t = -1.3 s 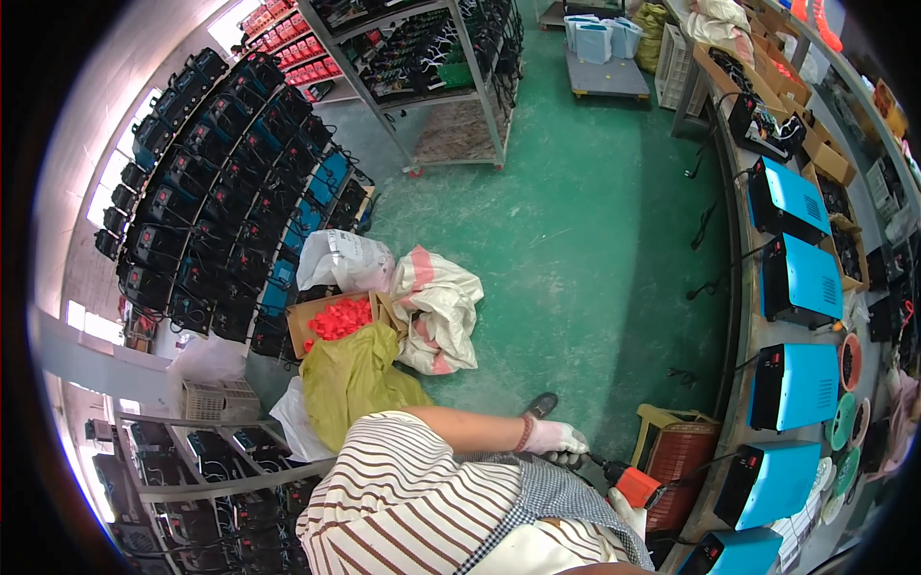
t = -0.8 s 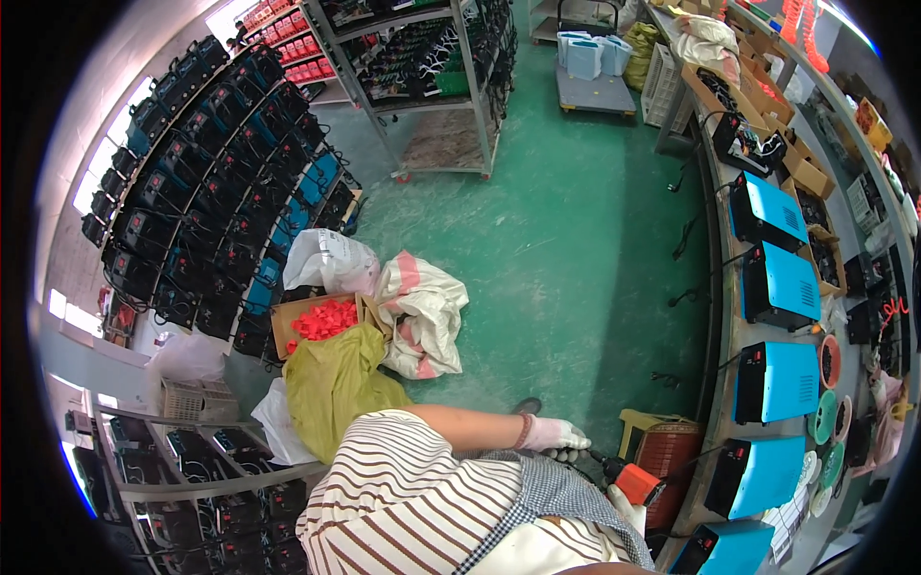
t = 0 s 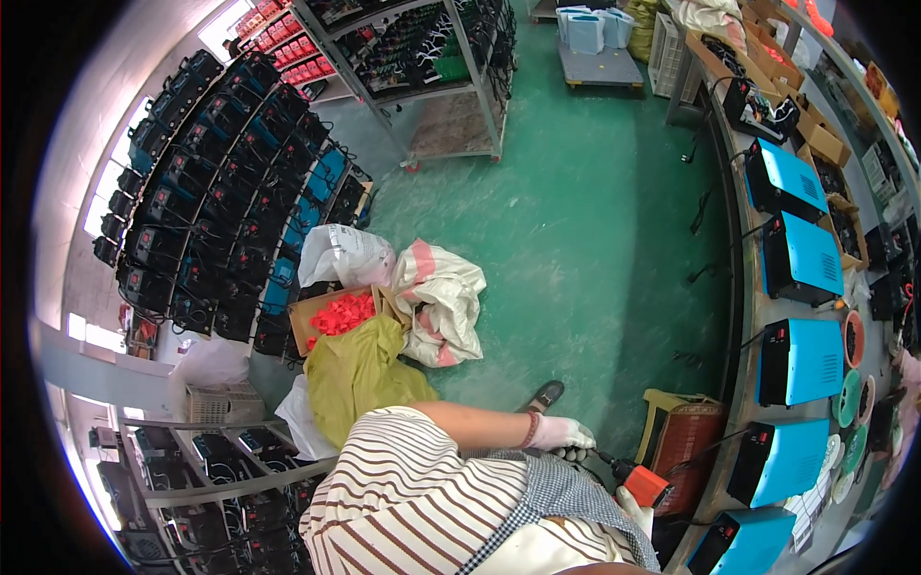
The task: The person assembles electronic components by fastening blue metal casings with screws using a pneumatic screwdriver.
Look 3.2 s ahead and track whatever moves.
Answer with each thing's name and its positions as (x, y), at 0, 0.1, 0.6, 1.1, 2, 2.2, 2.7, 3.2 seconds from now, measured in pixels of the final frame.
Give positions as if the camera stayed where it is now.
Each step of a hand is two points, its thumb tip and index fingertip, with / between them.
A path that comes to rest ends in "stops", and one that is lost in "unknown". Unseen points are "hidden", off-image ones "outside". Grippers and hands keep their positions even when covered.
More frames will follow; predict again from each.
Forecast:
orange pneumatic screwdriver: (642, 484) (641, 483) (656, 467) (658, 479) outside outside outside outside
left hand: (593, 444)/(590, 453) (592, 443)/(589, 454) (609, 426)/(598, 441) (618, 419)/(600, 438) (645, 432)/(642, 437) (667, 462)/(656, 463) (671, 495)/(663, 497) (662, 457)/(663, 463)
right hand: (622, 491)/(624, 488) (622, 489)/(623, 486) (634, 476)/(637, 471) (638, 483)/(640, 479) outside outside outside outside

